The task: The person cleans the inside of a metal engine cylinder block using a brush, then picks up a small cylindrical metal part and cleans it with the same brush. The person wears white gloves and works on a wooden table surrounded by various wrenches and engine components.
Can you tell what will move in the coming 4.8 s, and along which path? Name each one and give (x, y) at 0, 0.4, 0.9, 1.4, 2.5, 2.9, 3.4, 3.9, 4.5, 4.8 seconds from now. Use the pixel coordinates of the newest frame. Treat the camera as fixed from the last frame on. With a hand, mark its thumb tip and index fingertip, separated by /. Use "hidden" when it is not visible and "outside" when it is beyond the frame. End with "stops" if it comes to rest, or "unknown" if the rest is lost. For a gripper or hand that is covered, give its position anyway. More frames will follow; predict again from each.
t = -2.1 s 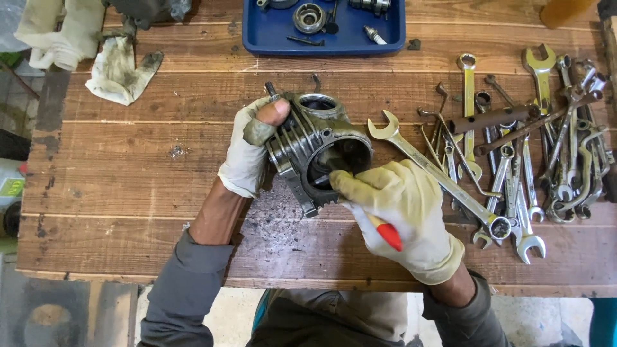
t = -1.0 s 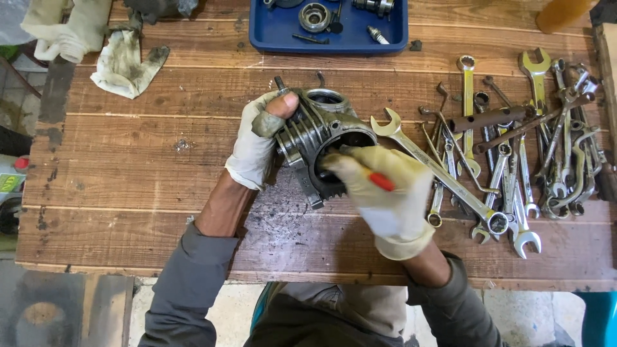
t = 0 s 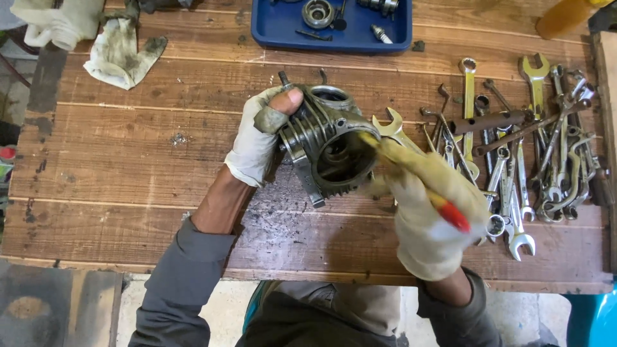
wooden brush with red tip: (415, 180) (379, 201) (412, 191) (428, 193) (408, 222) (383, 229) (394, 223) (393, 213) (384, 212) (388, 193)
left hand: (300, 95)/(312, 105) (308, 93)/(311, 94) (306, 94)/(308, 95) (305, 101)/(313, 104) (307, 111)/(315, 103) (306, 109)/(316, 100) (305, 106)/(312, 104) (306, 108)/(316, 103) (311, 99)/(312, 93) (310, 97)/(313, 90)
right hand: (408, 172)/(376, 158) (370, 209)/(371, 189) (401, 172)/(394, 164) (418, 190)/(410, 171) (388, 213)/(377, 217) (381, 218)/(368, 191) (386, 198)/(373, 187) (374, 191)/(373, 196) (370, 198)/(367, 193) (374, 185)/(372, 173)

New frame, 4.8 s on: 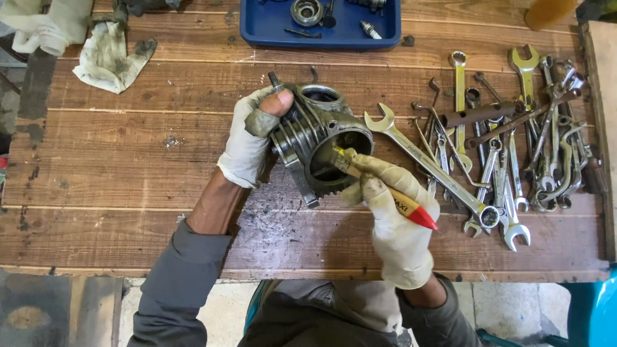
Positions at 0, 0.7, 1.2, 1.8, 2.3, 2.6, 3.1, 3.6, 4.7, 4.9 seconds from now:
wooden brush with red tip: (380, 187) (380, 214) (395, 215) (419, 217) (399, 205) (450, 183) (446, 144) (424, 149) (432, 143) (432, 143)
left hand: (299, 93)/(303, 87) (292, 94)/(300, 102) (293, 98)/(303, 97) (291, 95)/(301, 97) (291, 93)/(304, 100) (289, 93)/(300, 101) (289, 93)/(301, 100) (288, 93)/(298, 99) (288, 92)/(292, 98) (299, 93)/(296, 91)
right hand: (365, 179)/(363, 168) (372, 187)/(365, 180) (383, 199)/(376, 195) (403, 193)/(390, 190) (389, 186)/(385, 182) (443, 164)/(435, 167) (432, 148)/(431, 121) (403, 193)/(416, 140) (325, 201)/(337, 154) (337, 198)/(337, 176)

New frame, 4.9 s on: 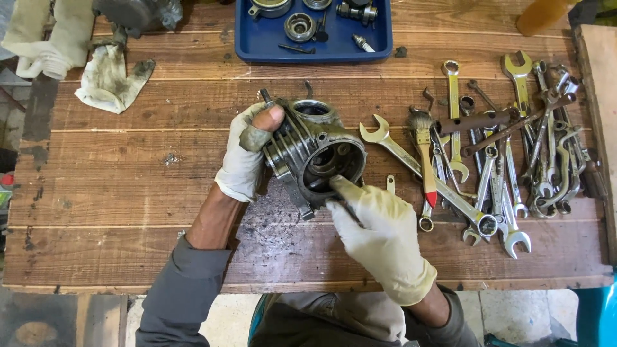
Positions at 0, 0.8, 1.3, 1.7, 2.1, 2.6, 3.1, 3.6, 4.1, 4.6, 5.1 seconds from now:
finned metal engine cylinder block: (313, 154) (312, 155) (316, 147) (319, 146) (319, 148) (322, 144) (311, 141) (302, 139) (310, 144) (319, 162) (312, 146)
small cylindrical metal camshaft: (357, 13) (357, 13) (357, 13) (357, 13) (357, 13) (357, 13) (357, 13) (357, 13) (357, 13) (357, 13) (338, 22)
left hand: (290, 110)/(289, 108) (284, 154)/(238, 105) (336, 150)/(313, 110) (330, 145)/(317, 109) (310, 157)/(319, 110) (336, 168)/(318, 110) (314, 171)/(324, 120) (305, 165)/(314, 130) (309, 161)/(317, 135) (288, 121)/(294, 101) (313, 163)/(323, 134)
right hand: (334, 210)/(334, 187) (337, 206)/(340, 180) (339, 206)/(339, 179) (341, 204)/(341, 180) (339, 204)/(341, 179) (399, 167)/(393, 135) (367, 12)/outside (349, 0)/outside outside (354, 3)/outside (326, 35)/(346, 24)

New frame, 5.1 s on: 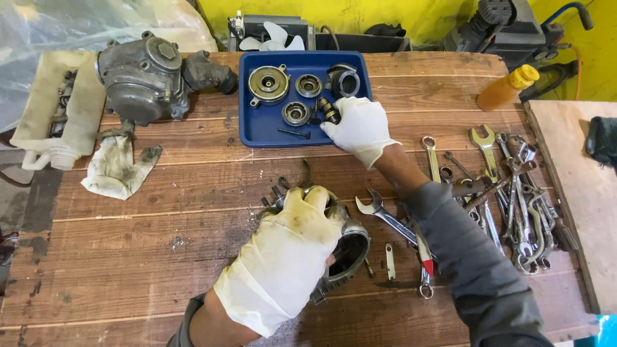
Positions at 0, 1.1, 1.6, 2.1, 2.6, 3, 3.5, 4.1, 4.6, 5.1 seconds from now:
finned metal engine cylinder block: (321, 241) (341, 265) stops
wooden brush with red tip: (421, 243) (421, 243) (421, 243) (421, 243) (421, 243) (421, 243) (424, 231) (485, 313) outside outside
small cylindrical metal camshaft: (329, 111) (383, 189) (375, 195) (372, 193) (364, 203) (403, 274) (420, 330) (389, 319) (371, 319) (366, 319)
left hand: (321, 250)/(328, 223) (366, 226)/(375, 165) (369, 218)/(365, 175) (369, 215)/(372, 164) (365, 219)/(364, 180) (418, 311)/(414, 238) outside/(433, 335) outside/(396, 325) (373, 346)/(377, 329) outside/(374, 324)
right hand: (319, 124)/(336, 113) (402, 226)/(389, 174) (397, 237)/(395, 171) (392, 241)/(395, 171) (468, 235)/(455, 174) (589, 225)/(559, 196) (427, 246)/(428, 245) (487, 320)/(503, 302) outside/(431, 344) outside

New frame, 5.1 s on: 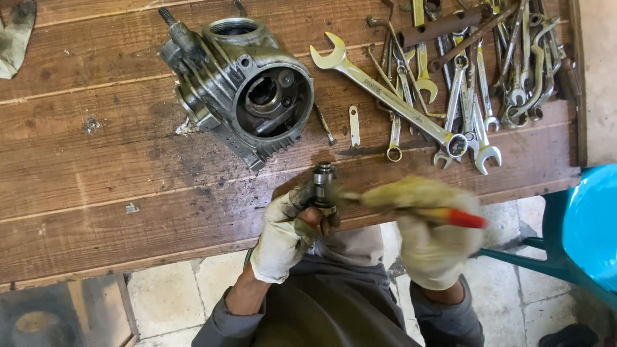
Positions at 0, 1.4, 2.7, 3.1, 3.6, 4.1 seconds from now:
wooden brush with red tip: (407, 207) (387, 191) (396, 178) (415, 172) (379, 208) (399, 201)
small cylindrical metal camshaft: (323, 186) (316, 181) (321, 186) (324, 182) (319, 177) (313, 173)
left hand: (324, 215)/(331, 190) (317, 207)/(316, 180) (331, 206)/(318, 171) (334, 203)/(304, 141) (328, 202)/(319, 175) (319, 195)/(314, 174)
right hand: (403, 200)/(420, 192) (374, 179)/(387, 175) (435, 165)/(419, 167) (423, 175)/(424, 157) (345, 207)/(351, 205) (371, 176)/(381, 176)

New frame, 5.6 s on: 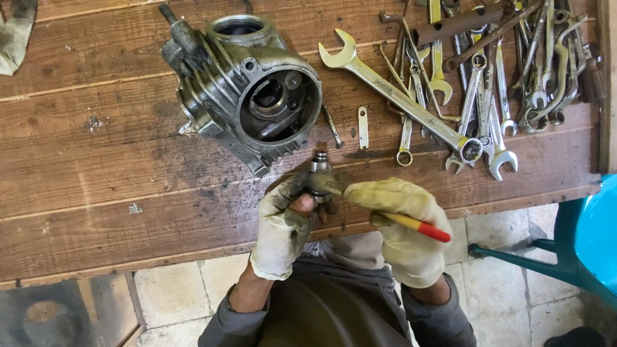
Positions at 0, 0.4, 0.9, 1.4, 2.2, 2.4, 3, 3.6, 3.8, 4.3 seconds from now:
wooden brush with red tip: (383, 211) (394, 213) (432, 210) (374, 200) (427, 204) (393, 224) (378, 231) (367, 232) (377, 220) (371, 170)
small cylindrical metal camshaft: (320, 176) (322, 178) (316, 180) (315, 186) (318, 180) (327, 181) (328, 184) (323, 182) (322, 181) (322, 189)
left hand: (320, 198)/(322, 177) (324, 199)/(324, 175) (314, 203)/(318, 164) (314, 206)/(311, 179) (332, 206)/(323, 177) (335, 205)/(324, 172) (334, 210)/(325, 182) (329, 210)/(325, 179) (330, 218)/(330, 194) (319, 221)/(321, 189)
right hand: (409, 225)/(397, 220) (372, 211)/(374, 202) (442, 209)/(429, 190) (343, 203)/(352, 174) (429, 206)/(411, 180) (349, 214)/(354, 204) (334, 231)/(327, 215) (337, 222)/(327, 209) (335, 228)/(335, 205) (345, 171)/(337, 146)

